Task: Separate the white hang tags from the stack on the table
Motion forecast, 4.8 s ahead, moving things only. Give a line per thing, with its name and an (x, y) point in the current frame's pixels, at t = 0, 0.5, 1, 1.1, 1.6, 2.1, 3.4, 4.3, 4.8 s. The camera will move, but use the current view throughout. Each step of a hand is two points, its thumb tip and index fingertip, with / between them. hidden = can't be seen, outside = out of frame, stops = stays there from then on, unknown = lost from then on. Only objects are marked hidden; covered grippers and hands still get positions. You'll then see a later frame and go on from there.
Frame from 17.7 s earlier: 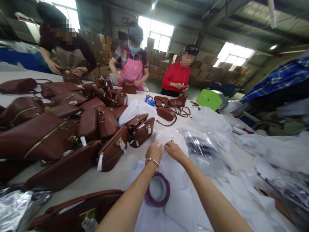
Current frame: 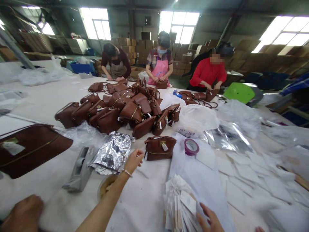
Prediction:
bundle of white hang tags: (181, 204) (178, 206) (176, 210) (174, 208) (172, 211) (169, 208) (167, 202) (173, 207) (173, 209)
left hand: (145, 155)/(144, 155) (170, 198)/(171, 186) (174, 187)/(174, 187) (173, 184)/(173, 185) (175, 196)/(175, 192) (170, 175)/(169, 185) (170, 176)/(168, 185) (175, 191)/(178, 192) (175, 194)/(177, 196)

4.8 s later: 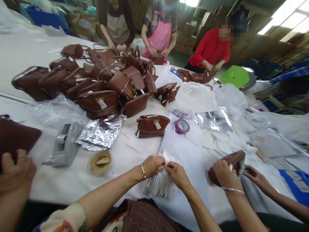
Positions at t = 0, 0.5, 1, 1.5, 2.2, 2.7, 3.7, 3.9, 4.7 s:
bundle of white hang tags: (161, 177) (160, 176) (159, 177) (164, 172) (168, 169) (169, 172) (170, 182) (169, 180) (167, 183)
left hand: (163, 166)/(165, 167) (160, 163)/(162, 163) (160, 161)/(159, 164) (163, 163)/(162, 165) (170, 167)/(165, 165) (167, 167)/(164, 168) (176, 174)/(171, 172) unknown
right hand: (167, 168)/(168, 173) (166, 167)/(166, 173) (163, 165)/(163, 163) (163, 165)/(162, 164) (172, 166)/(171, 166) (171, 172)/(171, 168) (174, 171)/(172, 168) (175, 170)/(173, 171) (178, 163)/(177, 165)

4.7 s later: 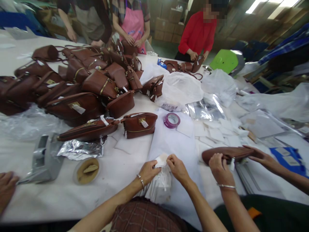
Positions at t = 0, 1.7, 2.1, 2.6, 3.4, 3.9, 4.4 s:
left hand: (161, 171)/(161, 171) (164, 174)/(160, 177) (163, 178)/(158, 178) (163, 180)/(159, 182) (166, 173)/(160, 179) (156, 163)/(155, 168) (155, 162)/(153, 168)
right hand: (169, 159)/(168, 161) (161, 168)/(158, 170) (161, 172)/(160, 174) (170, 162)/(171, 165) (170, 153)/(173, 157) (173, 172)/(175, 171) (171, 170)/(175, 176)

